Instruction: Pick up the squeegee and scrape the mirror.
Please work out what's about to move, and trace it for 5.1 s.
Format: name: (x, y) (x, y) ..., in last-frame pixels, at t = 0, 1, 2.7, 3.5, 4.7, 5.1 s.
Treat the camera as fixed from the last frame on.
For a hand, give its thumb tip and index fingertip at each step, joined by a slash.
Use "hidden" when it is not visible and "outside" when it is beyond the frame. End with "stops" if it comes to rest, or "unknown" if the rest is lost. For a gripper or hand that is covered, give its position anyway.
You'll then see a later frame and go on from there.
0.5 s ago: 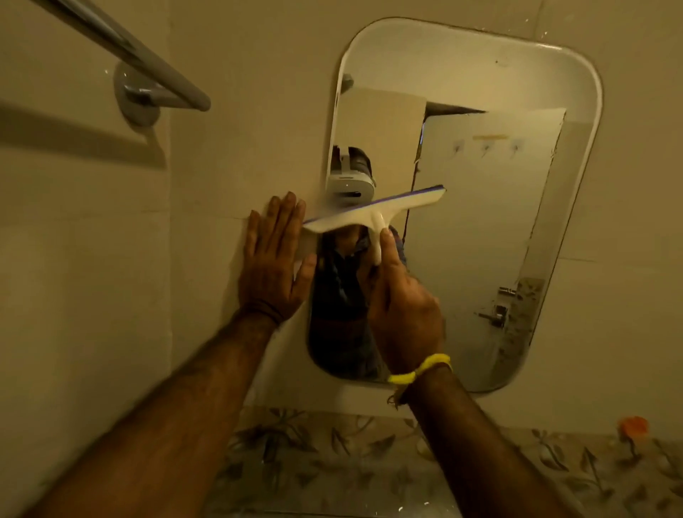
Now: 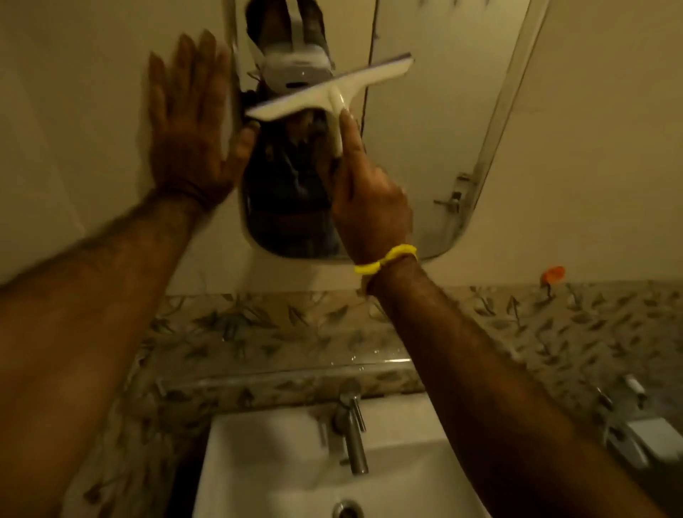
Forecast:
white squeegee with blue striped handle: (337, 101) (458, 164) (275, 105) (366, 202) (412, 261) (338, 260)
left hand: (249, 121)/(215, 49) (281, 151)/(244, 87) (259, 156)/(205, 82) (273, 169)/(234, 104) (277, 192)/(249, 139) unknown
right hand: (349, 166)/(356, 118) (447, 201)/(477, 176) (302, 167)/(290, 112) (374, 248)/(376, 204) (403, 267)/(422, 253) (326, 268)/(349, 258)

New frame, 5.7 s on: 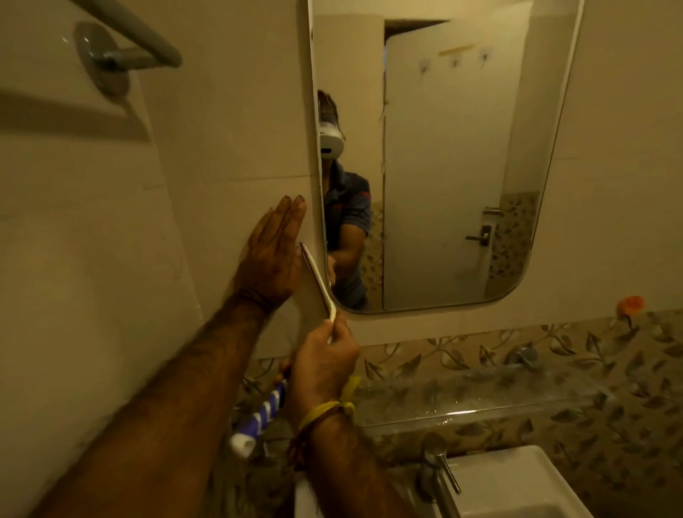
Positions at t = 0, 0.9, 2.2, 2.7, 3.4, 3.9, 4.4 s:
white squeegee with blue striped handle: (331, 315) (389, 196) (445, 193) (532, 32) (479, 267) (514, 326) (621, 477)
left hand: (295, 242)/(293, 202) (326, 176)/(298, 125) (356, 175)/(315, 122) (388, 180)/(331, 117) (396, 226)/(340, 175) (433, 316)/(383, 265) outside/(512, 485)
right hand: (327, 321)/(333, 303) (377, 247)/(393, 201) (436, 242)/(453, 201) (525, 70)/(540, 26) (472, 309)/(488, 269) (522, 346)/(517, 317) outside/(631, 516)

